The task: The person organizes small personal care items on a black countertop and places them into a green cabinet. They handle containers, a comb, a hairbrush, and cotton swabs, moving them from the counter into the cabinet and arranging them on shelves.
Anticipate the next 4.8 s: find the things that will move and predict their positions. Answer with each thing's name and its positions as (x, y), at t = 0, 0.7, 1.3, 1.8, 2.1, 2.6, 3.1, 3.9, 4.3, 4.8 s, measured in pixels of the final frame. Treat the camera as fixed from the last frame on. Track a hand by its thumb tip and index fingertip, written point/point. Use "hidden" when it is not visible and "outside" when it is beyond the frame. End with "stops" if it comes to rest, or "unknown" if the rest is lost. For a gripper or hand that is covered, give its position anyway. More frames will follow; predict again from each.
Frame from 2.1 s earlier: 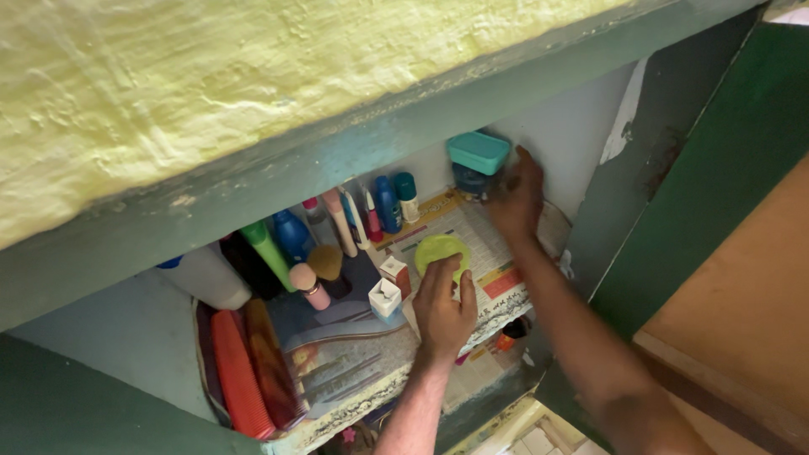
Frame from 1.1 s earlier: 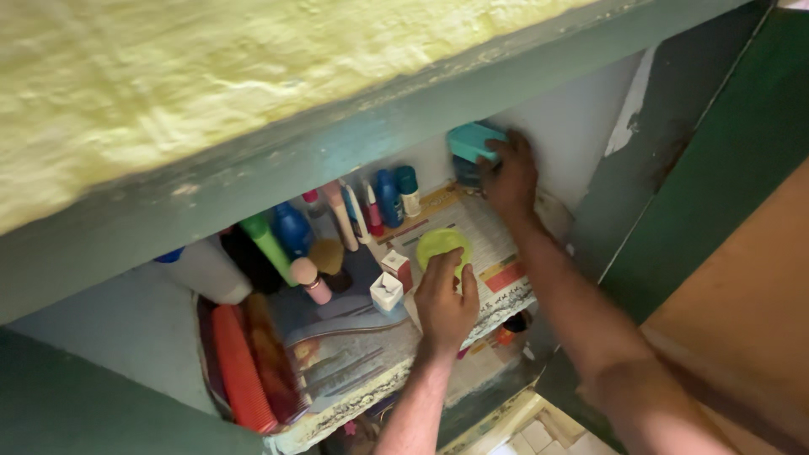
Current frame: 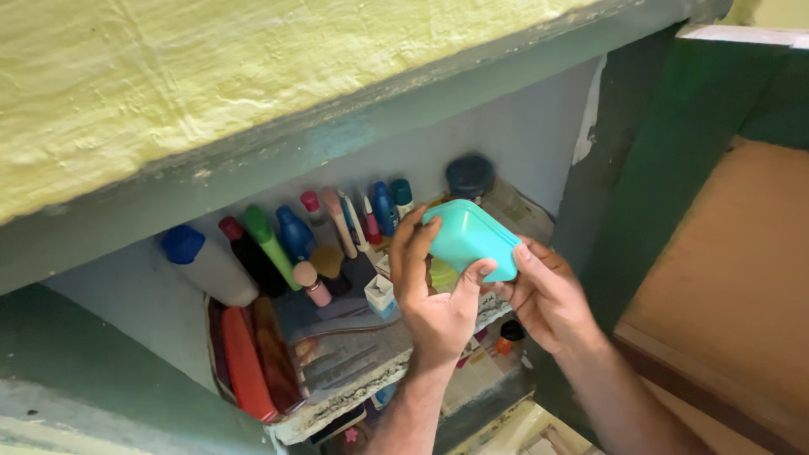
teal plastic box: (469, 241) (485, 227) (482, 250) (476, 309) (485, 313) (492, 325) (484, 361) (485, 358) (510, 370) outside
teal plastic lid: (490, 224) (505, 214) (486, 235) (478, 289) (514, 261) (539, 251) (499, 308) (495, 298) (525, 310) outside
bunch of white cotton swabs: hidden hidden hidden hidden (487, 317) (495, 334) (490, 376) (495, 377) (516, 388) outside
left hand: (493, 260)/(441, 220) (451, 278)/(452, 277) (477, 292)/(429, 235) (478, 324)/(453, 267) (484, 343)/(461, 275) (490, 359)/(472, 283) (461, 388)/(479, 308) (463, 389)/(470, 297) (487, 399)/(498, 304) outside
right hand: (522, 247)/(495, 240) (531, 245)/(517, 228) (503, 278)/(549, 233) (497, 309)/(488, 279) (564, 265)/(522, 265) (586, 253)/(544, 256) (547, 283)/(524, 292) (567, 276)/(562, 271) (611, 297)/(605, 291) outside

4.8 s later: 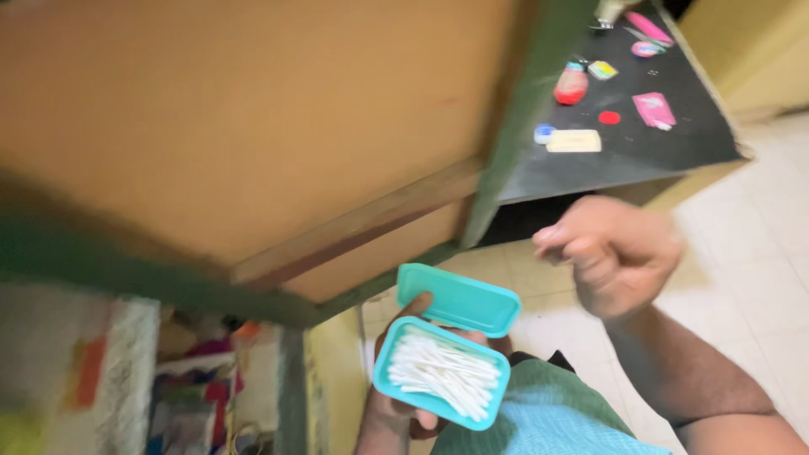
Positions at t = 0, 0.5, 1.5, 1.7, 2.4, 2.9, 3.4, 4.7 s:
teal plastic box: (441, 373) (625, 195) (676, 87) (690, 113) (642, 104) (650, 121) (601, 134) (418, 115)
teal plastic lid: (459, 300) (669, 137) (712, 39) (716, 67) (679, 49) (688, 52) (554, 101) (439, 185)
bunch of white cotton swabs: (442, 373) (586, 222) (645, 121) (644, 124) (640, 133) stops
left hand: (421, 374)/(440, 298) (639, 204)/(600, 171) (685, 101)/(673, 68) (676, 121)/(693, 96) (661, 106)/(616, 93) (661, 130)/(626, 103) (548, 138)/(514, 134) (451, 222)/(422, 220)
right hand: (582, 241)/(558, 233) outside/(799, 134) (718, 117)/(712, 105) (702, 129)/(698, 109) (710, 122)/(707, 105) (651, 141)/(629, 144) (627, 116)/(590, 131) (431, 126)/(420, 103)

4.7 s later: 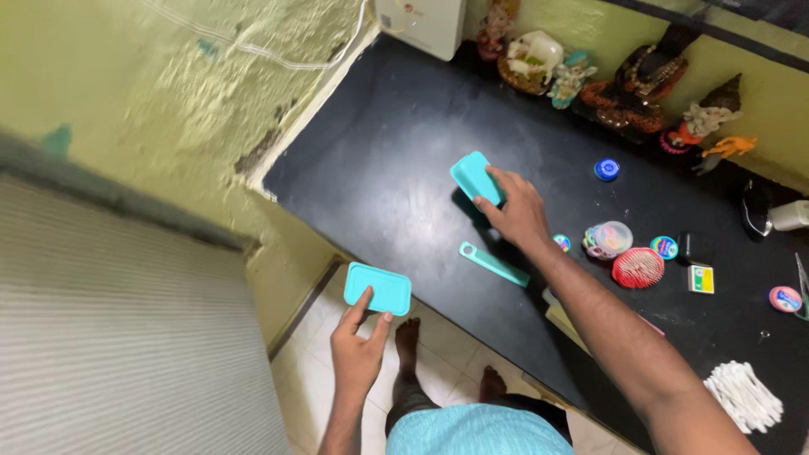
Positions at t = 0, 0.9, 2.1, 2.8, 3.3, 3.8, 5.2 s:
teal plastic box: (478, 179) (559, 186) (546, 187) (545, 188) (546, 188) stops
teal plastic lid: (378, 289) (357, 140) stops
left hand: (388, 317)/(369, 289) (367, 169)/(362, 153) (468, 211)/(464, 181) (477, 218)/(468, 189) (498, 210)/(486, 177) (447, 246)/(444, 217) (498, 258)/(491, 227)
right hand: (480, 201)/(491, 168) (579, 196)/(547, 186) (568, 198)/(541, 189) (568, 199)/(542, 191) (569, 200)/(542, 191) (568, 202)/(541, 192) (573, 205)/(544, 193)

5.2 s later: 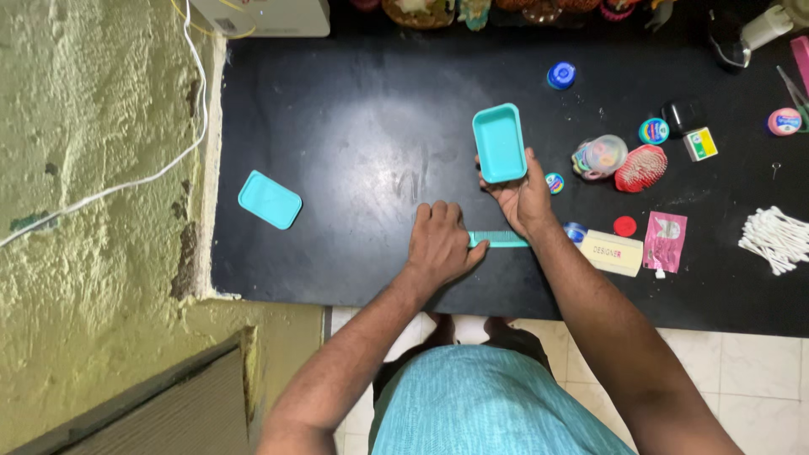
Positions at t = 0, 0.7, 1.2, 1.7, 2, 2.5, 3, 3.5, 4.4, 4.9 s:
teal plastic box: (499, 144) (500, 139) (501, 141) (494, 141) (492, 140) (433, 148) (467, 118) (559, 164) (496, 183) (465, 285)
teal plastic lid: (269, 200) (269, 200) (269, 200) (269, 200) (269, 200) (269, 200) (269, 200) (261, 206) (320, 265) (355, 266)
left hand: (484, 246)/(459, 217) (437, 211)/(399, 175) (369, 219)/(353, 210) (405, 182)/(388, 195) (414, 192)/(397, 205) (364, 223)/(359, 228) (295, 226)/(287, 217) (275, 229)/(271, 227) (317, 296)/(310, 296) (439, 329)/(434, 299)
right hand: (531, 149)/(494, 149) (529, 142)/(491, 142) (526, 142)/(490, 142) (521, 142)/(486, 144) (519, 141)/(486, 143) (436, 174)/(438, 138) (475, 136)/(487, 101) (599, 169)/(552, 168) (528, 188)/(500, 196) (496, 262)/(481, 272)

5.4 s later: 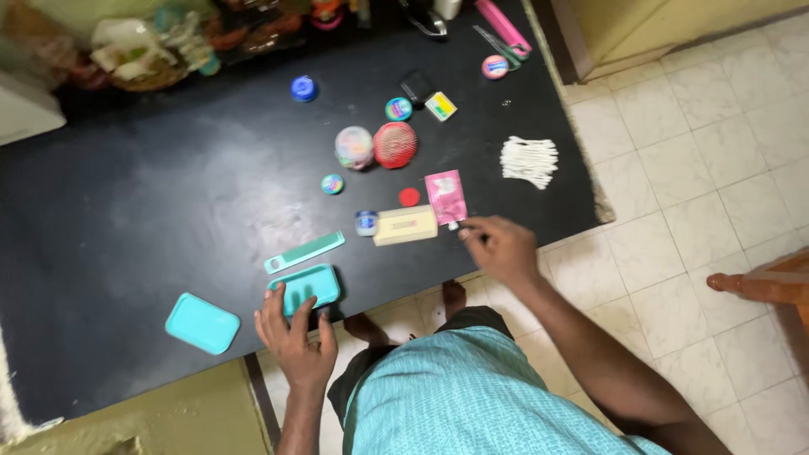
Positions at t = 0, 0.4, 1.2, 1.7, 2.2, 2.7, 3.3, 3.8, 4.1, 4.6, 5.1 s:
teal plastic box: (306, 291) (279, 303) stops
white cotton swab: hidden hidden hidden (393, 258) (304, 300) (273, 311) (276, 305) stops
white cotton swab: hidden hidden hidden (384, 263) (290, 358) (257, 383) (253, 349) (258, 314) hidden hidden hidden
left hand: (323, 318)/(316, 301) (425, 294)/(420, 281) (439, 282)/(432, 271) (381, 264)/(383, 255) (266, 348)/(284, 344) (243, 378)/(241, 371) (247, 339)/(229, 340) (245, 313)/(239, 310) (274, 301)/(277, 298) (275, 295)/(279, 290) (320, 287)/(319, 278)
right hand: (464, 232)/(467, 221) (567, 174)/(564, 169) (529, 162)/(525, 169) (403, 261)/(395, 255) (307, 292)/(307, 308) (275, 305)/(277, 314) (296, 252)/(297, 246) (413, 193)/(410, 189) (461, 172)/(458, 172) (467, 172)/(463, 168) (552, 161)/(549, 150)

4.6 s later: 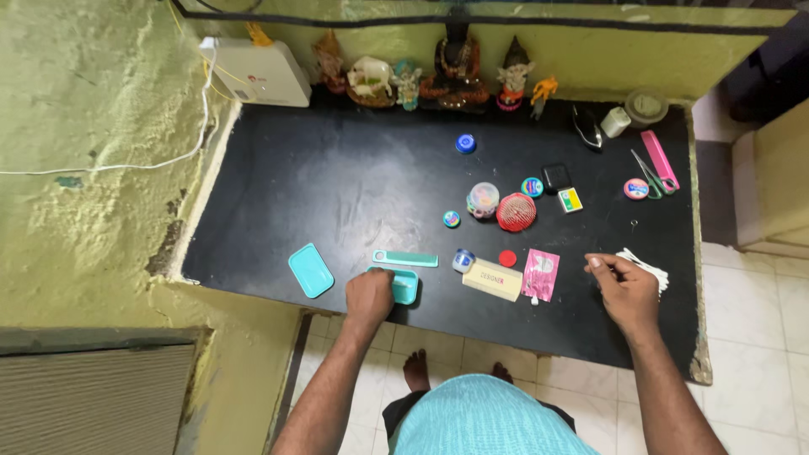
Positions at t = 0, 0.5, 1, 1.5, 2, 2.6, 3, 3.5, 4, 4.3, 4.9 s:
white cotton swab: hidden hidden hidden (650, 265) (554, 282) (463, 272) (400, 273) (398, 282) stops
left hand: (385, 282)/(389, 281) (426, 287)/(429, 279) (491, 316)/(495, 308) (480, 316)/(483, 308) (531, 275)/(533, 266) (448, 258)/(453, 257) (390, 274)/(397, 265) (522, 294)/(522, 288) (527, 308)/(527, 304) (516, 312)/(518, 304) (523, 303)/(525, 295)
right hand: (593, 261)/(590, 257) (688, 290)/(689, 280) (629, 292)/(635, 278) (652, 271)/(650, 275) (563, 276)/(550, 285) (537, 255)/(514, 261) (595, 256)/(585, 252) (695, 310)/(698, 301) (646, 290)/(647, 273) (640, 277)/(642, 274) (665, 251)/(657, 252)

